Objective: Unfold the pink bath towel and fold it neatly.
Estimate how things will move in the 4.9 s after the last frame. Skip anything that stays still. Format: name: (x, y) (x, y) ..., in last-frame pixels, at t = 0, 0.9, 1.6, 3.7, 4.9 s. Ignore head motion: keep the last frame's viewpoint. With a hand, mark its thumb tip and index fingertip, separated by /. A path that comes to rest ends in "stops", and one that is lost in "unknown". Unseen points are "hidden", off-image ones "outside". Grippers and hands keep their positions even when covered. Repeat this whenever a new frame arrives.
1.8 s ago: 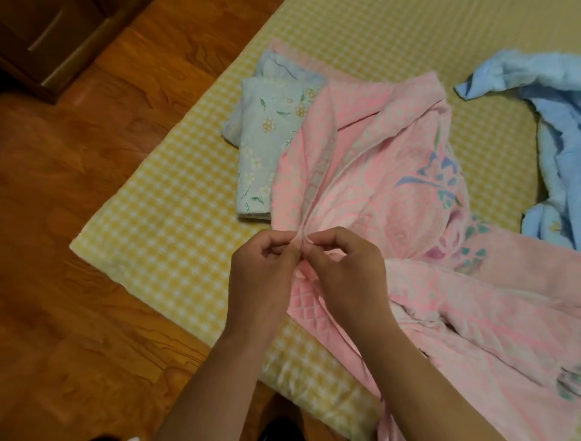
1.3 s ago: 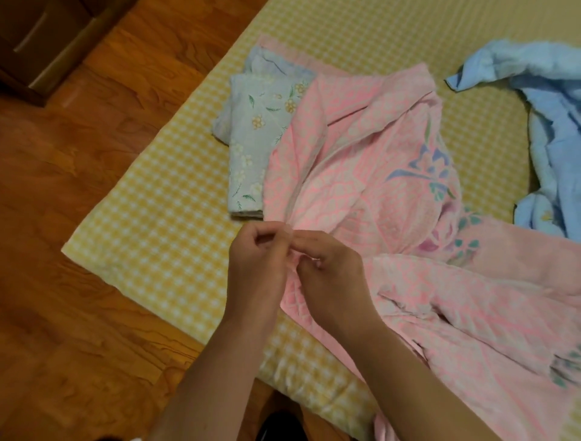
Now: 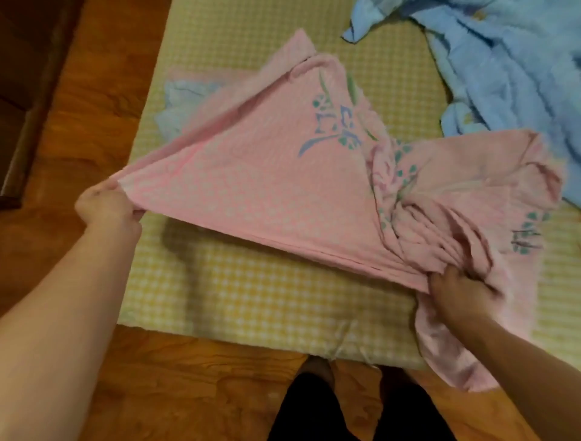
pink floral bath towel: (363, 195) (378, 201) (376, 197) (378, 198) outside
left hand: (124, 194)/(119, 185) (191, 257)/(197, 240) (184, 253)/(182, 237) (105, 167)/(118, 169) (255, 284)/(249, 304)
right hand: (455, 303)/(450, 296) (453, 306)/(442, 294) (442, 301)/(425, 288) (426, 333)/(411, 322) outside

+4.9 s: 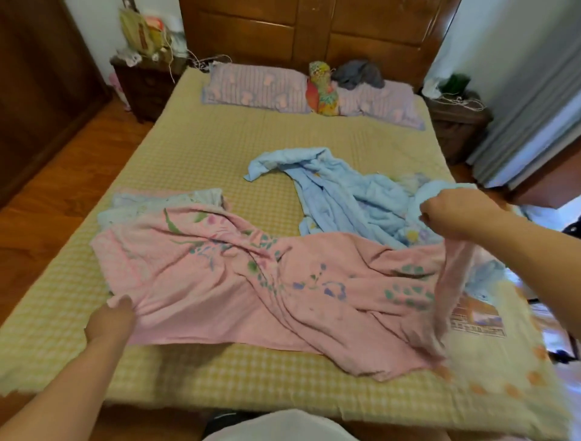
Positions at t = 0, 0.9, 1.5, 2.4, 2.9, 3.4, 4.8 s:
pink floral bath towel: (277, 282) (92, 299) (82, 317) (39, 328) (83, 323) (77, 332) (64, 321)
left hand: (124, 302)/(119, 322) (8, 377)/(22, 366) (20, 369)/(20, 369) outside outside/(33, 372) outside/(27, 372) (63, 322)/(74, 302)
right hand: (422, 211)/(431, 212) outside outside/(9, 358) (105, 217)/(96, 214) (21, 370)/(1, 352) outside/(10, 370) (81, 312)/(23, 289)

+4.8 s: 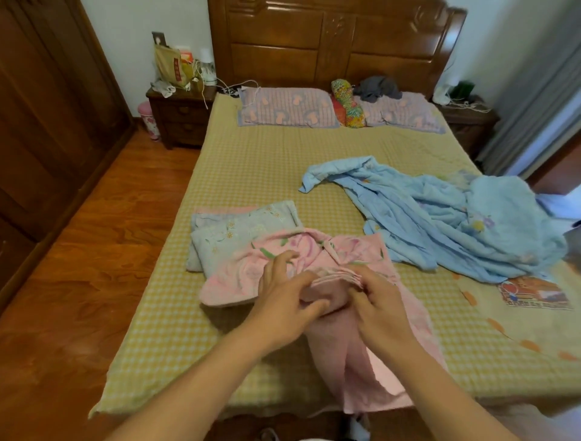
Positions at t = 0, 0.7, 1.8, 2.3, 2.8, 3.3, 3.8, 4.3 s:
pink floral bath towel: (340, 300) outside outside outside outside (563, 76) (580, 112) outside
left hand: (326, 304)/(322, 289) outside outside outside outside (433, 82)/(448, 76) (508, 120)/(546, 88) (567, 114)/(559, 97)
right hand: (353, 291)/(331, 273) outside outside outside outside outside outside outside

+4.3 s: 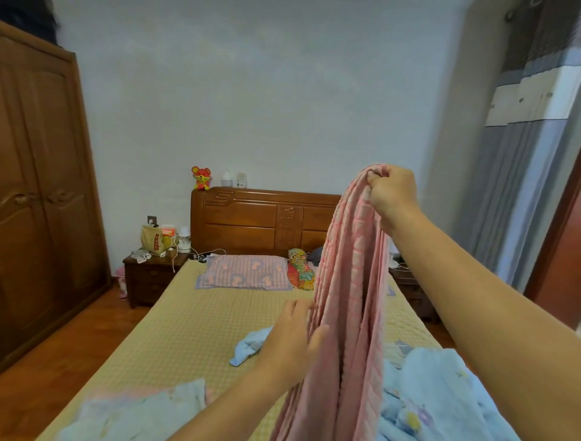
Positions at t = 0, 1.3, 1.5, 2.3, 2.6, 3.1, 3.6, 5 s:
pink floral bath towel: (345, 327) (299, 342) (305, 372) (326, 367) (327, 370) (325, 372) (327, 373) (326, 388)
left hand: (326, 324)/(321, 307) (276, 267)/(270, 270) (301, 297)/(301, 291) (244, 392)/(244, 364) (231, 411)/(267, 378) (232, 430)/(266, 361) outside/(243, 427) outside
right hand: (372, 174)/(365, 184) (348, 211)/(330, 209) (298, 320)/(294, 299) (354, 251)/(332, 256) (349, 252)/(328, 257) (340, 256)/(325, 261) (339, 258)/(327, 268) (346, 265)/(339, 276)

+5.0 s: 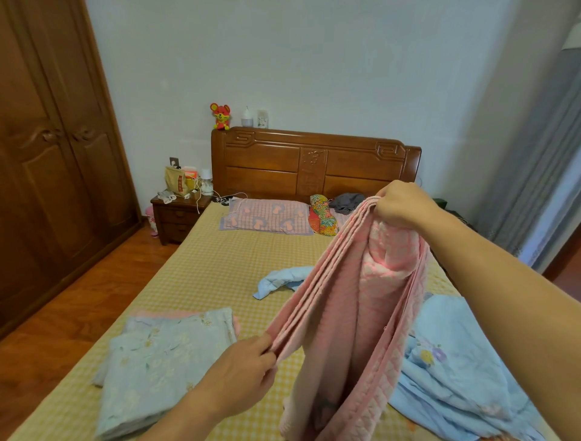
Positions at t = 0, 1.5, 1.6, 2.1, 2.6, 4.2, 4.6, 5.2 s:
pink floral bath towel: (352, 323) outside outside outside outside hidden (360, 273) (287, 341)
left hand: (276, 366)/(266, 375) outside outside outside outside unknown
right hand: (382, 204)/(373, 215) outside outside outside outside unknown

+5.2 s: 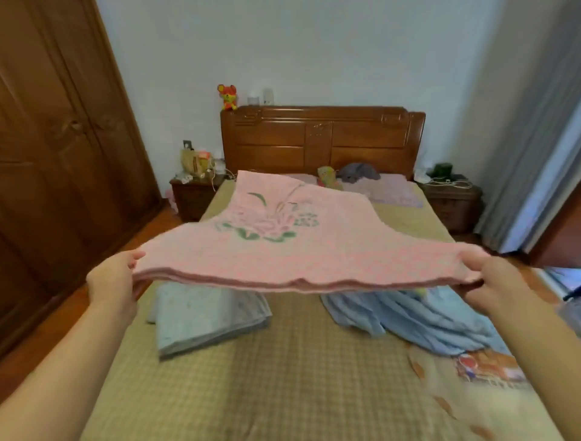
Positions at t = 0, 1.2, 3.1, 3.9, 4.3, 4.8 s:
pink floral bath towel: (295, 236) (298, 421) (336, 390) (349, 372) (345, 374) (328, 378)
left hand: (136, 263)/(141, 251) outside outside/(226, 440) (312, 376)/(304, 365) (281, 331)/(281, 316) (264, 319)/(270, 311)
right hand: (451, 256)/(453, 251) outside (427, 412)/(427, 398) (414, 313)/(418, 315) (361, 332)/(361, 323) (330, 334)/(335, 326)

